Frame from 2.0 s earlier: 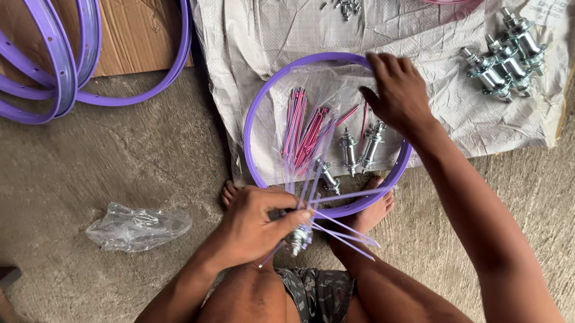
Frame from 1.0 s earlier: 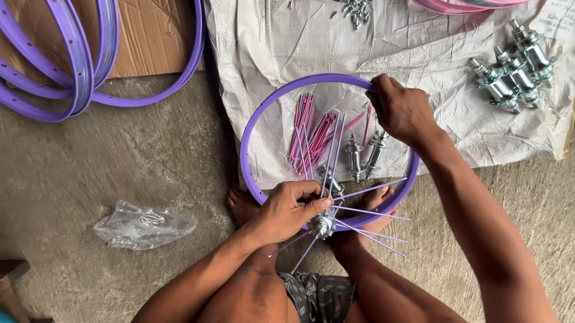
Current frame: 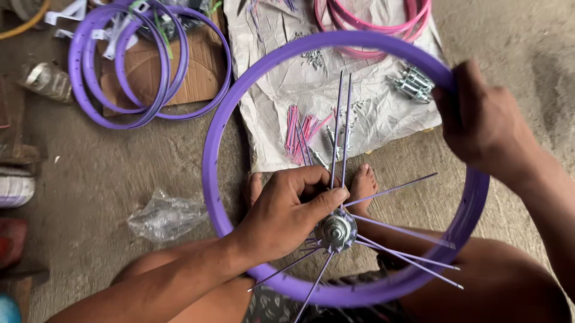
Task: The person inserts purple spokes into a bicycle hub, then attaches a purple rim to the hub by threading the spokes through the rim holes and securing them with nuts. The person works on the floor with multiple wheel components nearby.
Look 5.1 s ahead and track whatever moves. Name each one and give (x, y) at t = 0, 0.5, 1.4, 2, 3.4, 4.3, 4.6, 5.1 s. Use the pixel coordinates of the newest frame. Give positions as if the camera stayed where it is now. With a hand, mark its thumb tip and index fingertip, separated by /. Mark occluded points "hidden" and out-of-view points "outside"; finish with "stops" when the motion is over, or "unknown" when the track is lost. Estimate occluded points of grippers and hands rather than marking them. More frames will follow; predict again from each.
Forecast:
purple wheel rim: (346, 169) (333, 291) (343, 265) (343, 268) (348, 267) (347, 268) (337, 253) (320, 267)
silver hub with purple spokes: (336, 231) (338, 311) (352, 290) (351, 298) (358, 290) (348, 266) (342, 244) (290, 252)
left hand: (342, 197)/(341, 205) (340, 281)/(328, 287) (352, 261)/(348, 269) (351, 271)/(347, 276) (339, 259)/(348, 274) (328, 236)/(340, 246) (334, 228)/(335, 227) (286, 241)/(289, 235)
right hand: (438, 92)/(454, 87) (421, 222)/(431, 218) (368, 170)/(346, 159) (369, 170)/(348, 168) (371, 177)/(350, 168) (371, 177)/(347, 166) (371, 158)/(352, 143) (385, 112)/(382, 104)

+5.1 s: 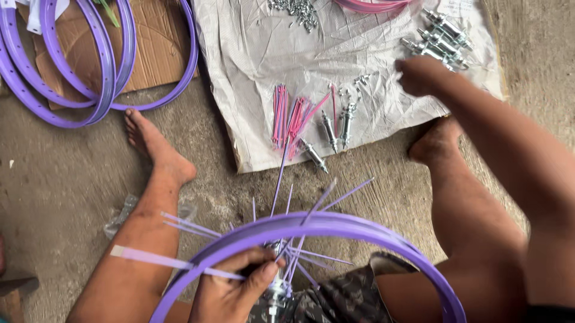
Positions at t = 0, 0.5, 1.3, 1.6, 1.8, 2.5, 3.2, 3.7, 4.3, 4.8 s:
purple wheel rim: (310, 301) (319, 302) (327, 309) (327, 311) (328, 312) (324, 313) stops
silver hub with purple spokes: (277, 283) (295, 285) (312, 266) (318, 270) (318, 268) (310, 269) (308, 272) (309, 273) (308, 272) (305, 271)
small silver spoke nut: hidden hidden (391, 134) (384, 147) (377, 144) (366, 152) (361, 155) (365, 160) (381, 154) (377, 156)
left hand: (271, 269)/(276, 260) (291, 272)/(295, 259) (314, 242)/(321, 243) (319, 244)/(326, 247) (318, 241)/(325, 246) (311, 246)/(317, 247) stops
right hand: (396, 81)/(393, 69) (354, 90)/(362, 96) (407, 145)/(390, 128) (400, 155)/(386, 147) (392, 153)/(382, 139) (376, 152)/(368, 147) (355, 147)/(372, 154) (372, 161)/(372, 159) (378, 150)/(389, 155) (372, 157)/(383, 161)

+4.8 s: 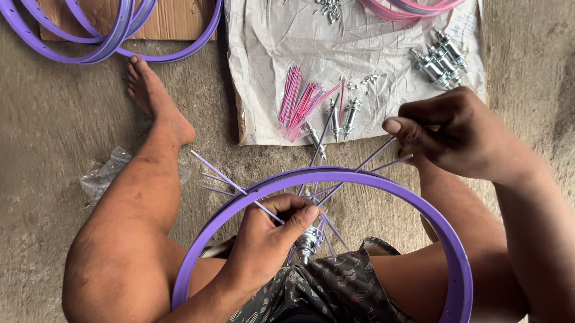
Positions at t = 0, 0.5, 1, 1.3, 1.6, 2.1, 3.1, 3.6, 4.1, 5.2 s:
purple wheel rim: (322, 278) (320, 282) (315, 281) (318, 274) (312, 262) (319, 258) (339, 263) (339, 264) stops
silver hub with purple spokes: (307, 238) (295, 244) (277, 260) (288, 254) (286, 243) (292, 240) (310, 223) (309, 222) (315, 232) (314, 234)
small silver spoke nut: (395, 136) (379, 143) (361, 174) (372, 159) (362, 143) (369, 139) (386, 136) (396, 134) (406, 148) (404, 148)
small silver spoke nut: hidden hidden hidden hidden hidden hidden (277, 103) (242, 119) (254, 124) (249, 135)
left hand: (314, 213)/(319, 217) (300, 228)/(298, 225) (233, 244)/(256, 229) (250, 238)/(273, 233) (254, 220)/(271, 214) (266, 219)/(279, 207) (298, 190)/(306, 193) (299, 191)/(305, 190) (308, 201)/(310, 195) (305, 205)/(309, 201)
right hand: (393, 135)/(398, 143) (394, 124)/(390, 152) (361, 112)/(362, 99) (359, 106)/(361, 107) (360, 102)/(361, 101) (360, 109)/(362, 108) (288, 108)/(271, 95) (250, 118)/(238, 113) (263, 125)/(248, 120) (248, 137)/(242, 134)

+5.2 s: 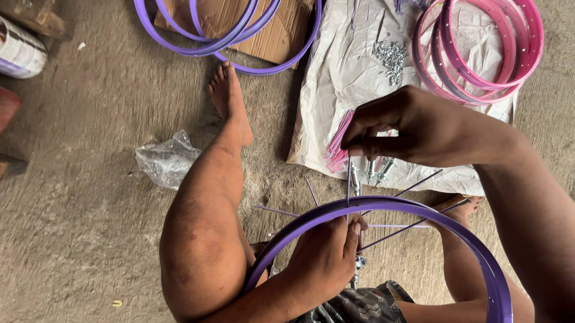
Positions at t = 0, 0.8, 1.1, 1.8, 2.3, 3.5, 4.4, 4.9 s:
silver hub with purple spokes: (358, 258) (350, 254) (352, 256) (353, 256) (351, 257) (351, 259) (351, 260) (346, 266)
small silver spoke nut: (464, 202) (452, 198) (456, 202) (458, 204) (454, 206) (458, 213) (457, 213) (450, 213)
small silver spoke nut: (349, 153) (341, 151) (347, 156) (358, 160) (356, 156) (362, 156) (357, 168) (328, 160)
left hand: (356, 229)/(358, 227) (346, 221)/(350, 221) (349, 225)/(355, 225) (353, 224)/(355, 225) (351, 225)/(356, 226) (351, 232)/(354, 228) stops
right hand: (352, 154)/(341, 150) (347, 160)/(348, 161) (348, 161)/(349, 156) (351, 162)/(345, 156) (357, 161)/(358, 157) (354, 174)/(351, 165) (357, 170)/(359, 171) (461, 224)/(439, 207)

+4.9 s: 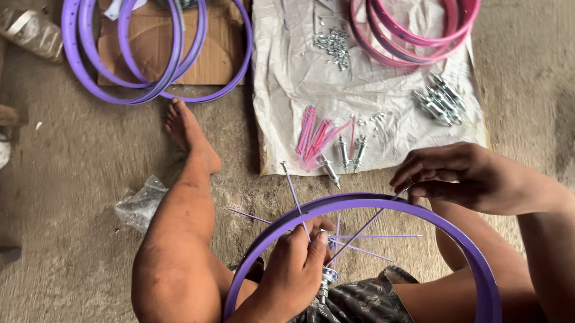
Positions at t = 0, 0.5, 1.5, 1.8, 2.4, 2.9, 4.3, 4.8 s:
purple wheel rim: (362, 292) (366, 298) (368, 296) (370, 293) (376, 292) (378, 295) (379, 290) (383, 290)
silver hub with purple spokes: (328, 265) (330, 263) (340, 270) (352, 277) (368, 296) (372, 289) (344, 295) (359, 287)
small silver spoke nut: (406, 188) (410, 194) (414, 177) (408, 172) (413, 186) (423, 168) hidden (419, 176)
small silver spoke nut: (285, 167) (287, 166) (286, 163) (287, 183) (302, 211) (300, 194) (328, 188) (341, 184)
left hand: (324, 234)/(328, 231) (326, 234)/(332, 229) (336, 236)/(341, 235) (343, 251)/(350, 243) outside/(346, 300) (369, 320)/(360, 301) outside outside/(288, 303)
right hand: (418, 196)/(395, 185) (415, 198)/(404, 189) (422, 199)/(433, 189) outside/(361, 300) outside/(387, 320) (384, 320)/(386, 302) outside/(350, 312) (362, 294)/(361, 290)

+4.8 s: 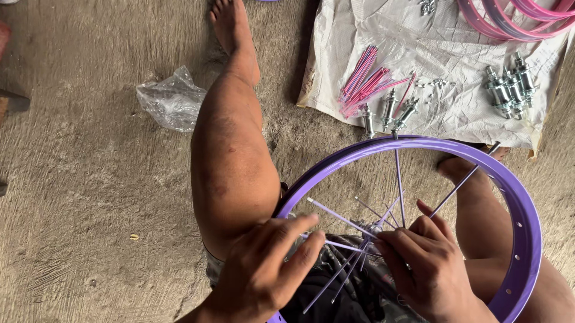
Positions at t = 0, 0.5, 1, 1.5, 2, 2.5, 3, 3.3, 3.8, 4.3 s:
purple wheel rim: (402, 247) (404, 247) (408, 245) (411, 245) (409, 243) (413, 251) (417, 254) (424, 265) (368, 229) (344, 218)
silver hub with purple spokes: (377, 238) (379, 234) (380, 238) (379, 227) (378, 223) (385, 220) (367, 227) (383, 236) (322, 218) (354, 232)
small silver spoke nut: (493, 148) (502, 147) (509, 151) (512, 151) hidden hidden hidden hidden hidden hidden
small silver spoke nut: (395, 134) (400, 133) (409, 136) (412, 129) (417, 112) (436, 110) (444, 125) (480, 134) hidden hidden
left hand: (309, 253)/(316, 229) (324, 278)/(321, 264) (319, 279)/(320, 268) (309, 295)/(311, 282) (310, 303)/(306, 292) (304, 308)/(303, 297) (288, 303)/(274, 268) (302, 315)/(307, 292) (334, 288)/(328, 266) (357, 249)/(361, 221)
right hand: (377, 245)/(379, 241) (382, 240)/(383, 234) (387, 242)/(388, 238) (373, 244)/(379, 231) (369, 234)/(381, 221) (374, 226)/(388, 219) (358, 257)/(370, 213) (362, 246)/(379, 214) (345, 255)/(356, 213) (329, 238)/(348, 214)

